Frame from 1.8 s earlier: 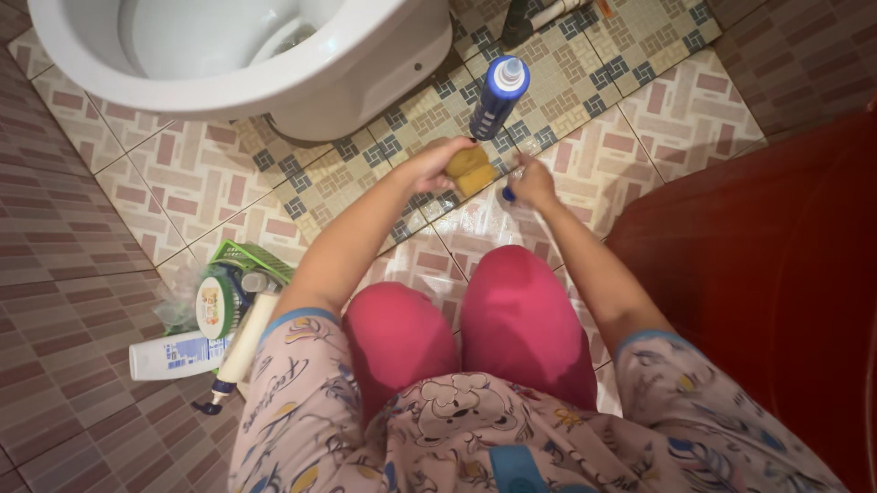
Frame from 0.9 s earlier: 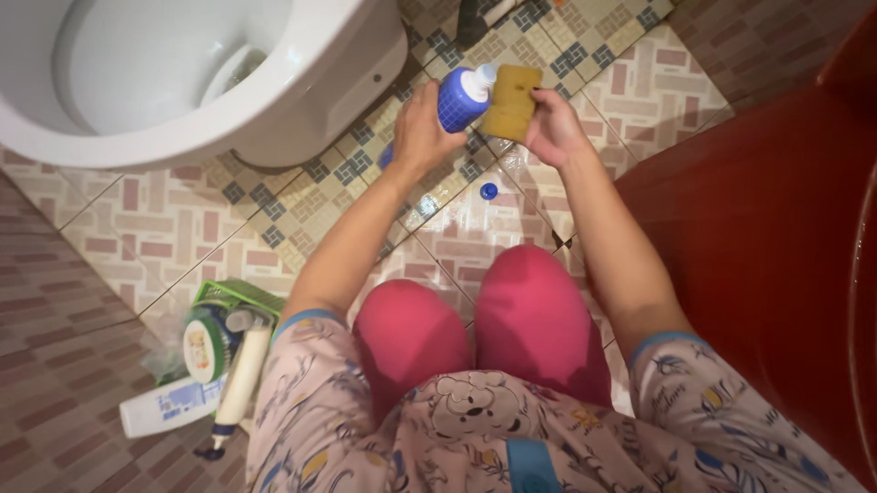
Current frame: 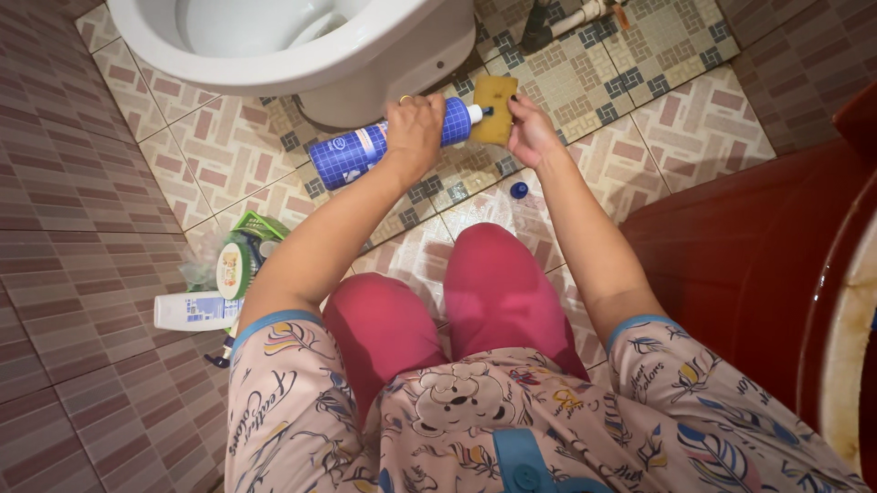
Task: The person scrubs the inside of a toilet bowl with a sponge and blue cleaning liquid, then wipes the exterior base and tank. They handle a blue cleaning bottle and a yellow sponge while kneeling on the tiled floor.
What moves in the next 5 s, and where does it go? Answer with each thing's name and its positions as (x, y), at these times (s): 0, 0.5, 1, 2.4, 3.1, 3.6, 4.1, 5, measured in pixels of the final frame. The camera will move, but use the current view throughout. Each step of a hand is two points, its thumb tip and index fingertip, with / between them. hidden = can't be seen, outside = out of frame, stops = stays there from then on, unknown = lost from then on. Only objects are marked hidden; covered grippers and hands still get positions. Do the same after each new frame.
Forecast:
blue cleaner bottle: (389, 142) (430, 134) (417, 129) (351, 93) (347, 87) (355, 59) (327, 55) (326, 93)
yellow sponge: (493, 110) (503, 76) outside outside hidden hidden hidden (388, 65)
left hand: (427, 134)/(429, 101) (442, 150)/(424, 102) (437, 139)/(408, 97) (360, 101)/(341, 69) (354, 89)/(338, 63) (374, 59)/(347, 24) (342, 73)/(316, 42) (358, 115)/(334, 72)
right hand: (511, 100)/(499, 88) (525, 70)/(511, 63) (507, 8)/outside outside (439, 0)/outside outside unknown

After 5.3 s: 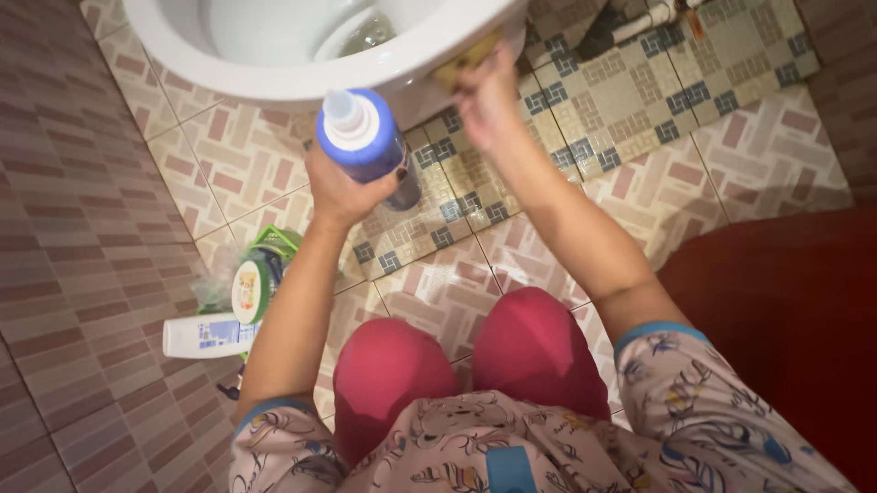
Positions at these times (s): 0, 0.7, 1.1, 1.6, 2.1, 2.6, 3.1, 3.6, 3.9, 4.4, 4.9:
blue cleaner bottle: (369, 151) (336, 215) (324, 214) (284, 221) (281, 225) (295, 216) (335, 225) (340, 223) (351, 221) (360, 216) (340, 189)
yellow sponge: (466, 62) (355, 99) (420, 89) (308, 75) (354, 113) (398, 150) (441, 185) (440, 181) (452, 185) (461, 179) (413, 134)
left hand: (398, 170)/(361, 115) (357, 221)/(316, 184) (345, 215)/(304, 185) (306, 219)/(265, 199) (301, 222)/(261, 200) (315, 217)/(270, 190) (367, 237)/(348, 196) (381, 227)/(376, 192) (388, 221)/(388, 185) (393, 222)/(385, 183) (360, 199)/(320, 163)
right hand: (464, 69)/(482, 28) (385, 104)/(375, 96) (403, 120)/(404, 92) (334, 126)/(329, 113) (326, 118)/(333, 110) (396, 158)/(382, 140) (456, 184)/(436, 162) (457, 171)/(434, 164) (468, 175)/(446, 167) (477, 169)/(449, 167) (448, 128)/(431, 118)

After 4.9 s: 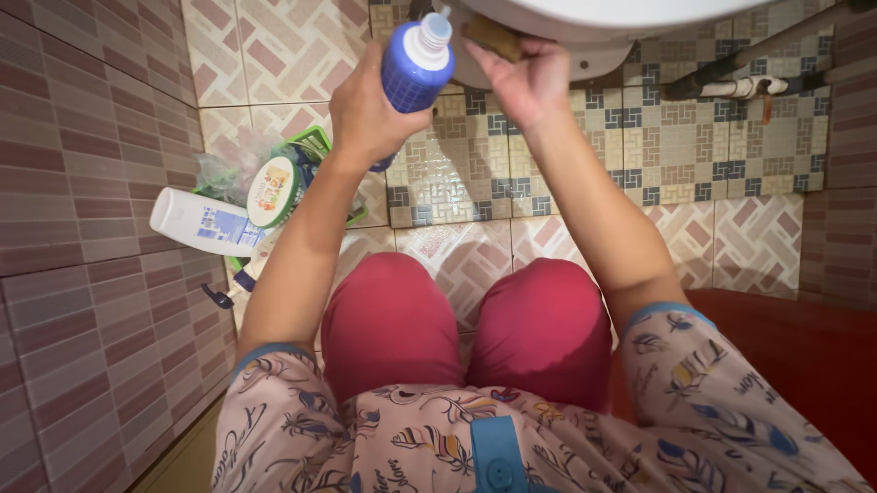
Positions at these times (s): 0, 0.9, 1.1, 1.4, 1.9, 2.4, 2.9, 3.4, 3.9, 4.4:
blue cleaner bottle: (408, 85) (347, 81) (350, 74) (353, 63) (336, 82) (353, 86) (345, 80) (338, 82) (342, 80) (366, 95)
yellow sponge: (493, 38) (452, 20) (491, 75) hidden hidden hidden hidden hidden (483, 79) (484, 56)
left hand: (428, 105)/(391, 43) (372, 95)/(323, 34) (377, 95)/(328, 36) (381, 77)/(322, 18) (363, 101)/(309, 49) (378, 100)/(329, 51) (370, 85)/(318, 47) (365, 88)/(311, 49) (368, 85)/(322, 43) (393, 108)/(348, 51)
right hand: (542, 43)/(518, 23) (484, 33)/(463, 20) (508, 71)/(494, 66) (455, 54)/(449, 31) (432, 27)/(427, 6) (468, 78)/(459, 59) (410, 71)/(398, 46) unknown

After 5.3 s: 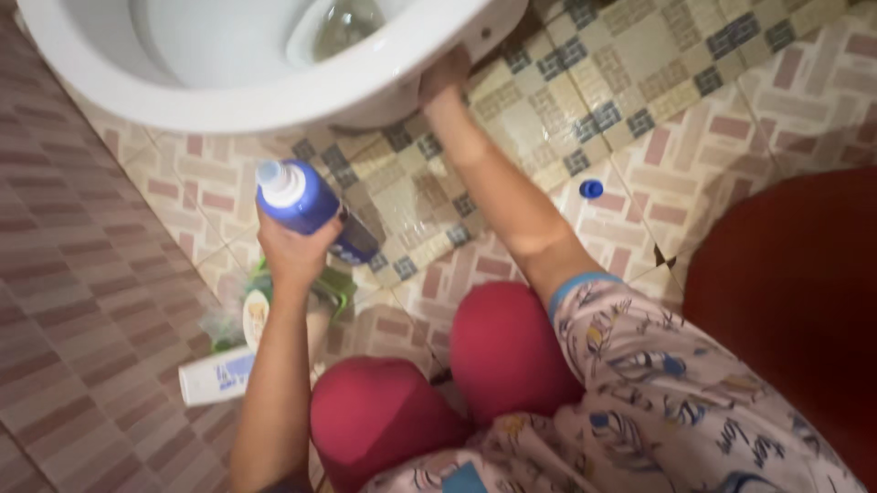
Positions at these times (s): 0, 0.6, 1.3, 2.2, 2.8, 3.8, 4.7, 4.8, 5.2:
blue cleaner bottle: (315, 212) (323, 209) (320, 204) (319, 207) (320, 202) (319, 210) (334, 207) (351, 217) (554, 173)
yellow sponge: (393, 105) (388, 106) hidden hidden (376, 39) (398, 36) (388, 93) (399, 97) (713, 53)
left hand: (341, 219)/(290, 182) (348, 212)/(296, 182) (342, 204)/(288, 173) (343, 214)/(298, 185) (343, 208)/(300, 180) (344, 217)/(306, 191) (367, 223)/(329, 179) (377, 235)/(339, 185) (577, 196)/(559, 112)
right hand: (444, 62)/(434, 58) (390, 117)/(399, 83) (402, 63)/(398, 37) (346, 31)/(352, 20) (363, 19)/(367, 3) (402, 51)/(396, 46) (400, 79)/(396, 73) (406, 107)/(398, 92) (760, 84)/(722, 29)

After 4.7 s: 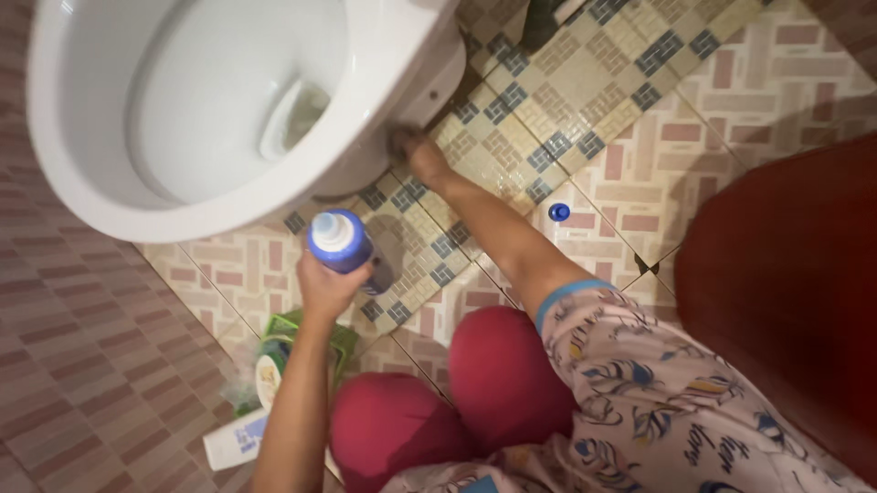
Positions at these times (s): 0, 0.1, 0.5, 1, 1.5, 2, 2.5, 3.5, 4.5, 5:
blue cleaner bottle: (344, 249) (356, 257) (517, 213) (600, 235) (605, 223) (641, 233) (627, 167) (620, 139) (716, 143) (839, 97)
yellow sponge: (399, 142) (409, 145) (653, 93) (696, 159) (682, 151) (860, 1) outside outside (850, 44) outside
left hand: (372, 261)/(340, 226) (378, 272)/(346, 232) (540, 232)/(515, 159) (626, 250)/(612, 180) (633, 237)/(614, 173) (665, 252)/(650, 175) (654, 167)/(629, 77) (649, 156)/(607, 70) (736, 177)/(723, 78) (845, 150)/(851, 36)
right hand: (407, 131)/(406, 124) (415, 153)/(409, 140) (705, 116)/(660, 70) (754, 170)/(710, 139) (734, 158)/(696, 134) (828, 54)/(869, 18) outside (745, 14)/outside outside outside

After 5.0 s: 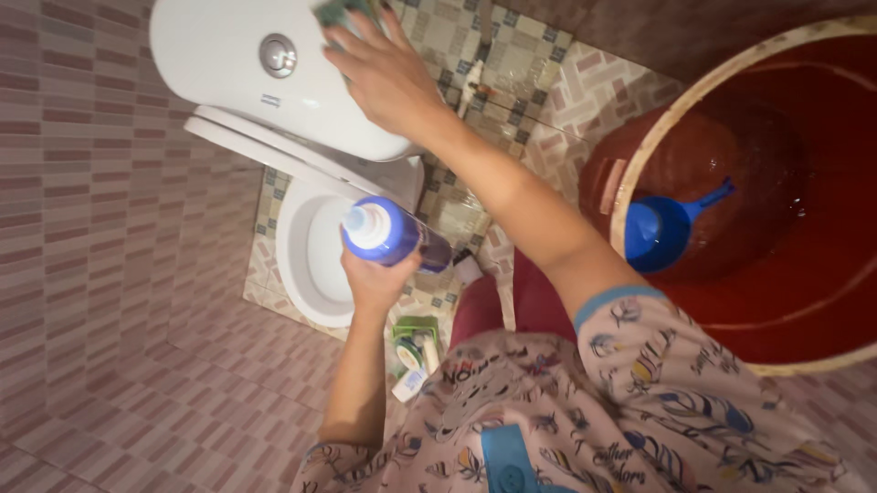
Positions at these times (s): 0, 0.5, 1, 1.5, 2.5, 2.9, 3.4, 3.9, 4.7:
blue cleaner bottle: (395, 237) (393, 229) (404, 241) (402, 261) (353, 219) (203, 192) (198, 233) (187, 272) (157, 270)
yellow sponge: (345, 16) (363, 41) (414, 91) (412, 122) (366, 88) (343, 88) (355, 136) (408, 172) (404, 143)
left hand: (418, 248)/(379, 216) (410, 231)/(368, 207) (418, 245)/(389, 217) (419, 270)/(387, 233) (372, 231)/(326, 200) (233, 189)/(155, 195) (219, 228)/(151, 233) (220, 270)/(157, 252) (177, 270)/(113, 254)
right hand: (360, 91)/(337, 61) (385, 82)/(354, 69) (441, 105)/(416, 79) (436, 146)/(418, 106) (403, 118)/(376, 88) (371, 96)/(343, 78) (386, 150)/(357, 127) (426, 182)/(398, 165) (422, 145)/(401, 140)

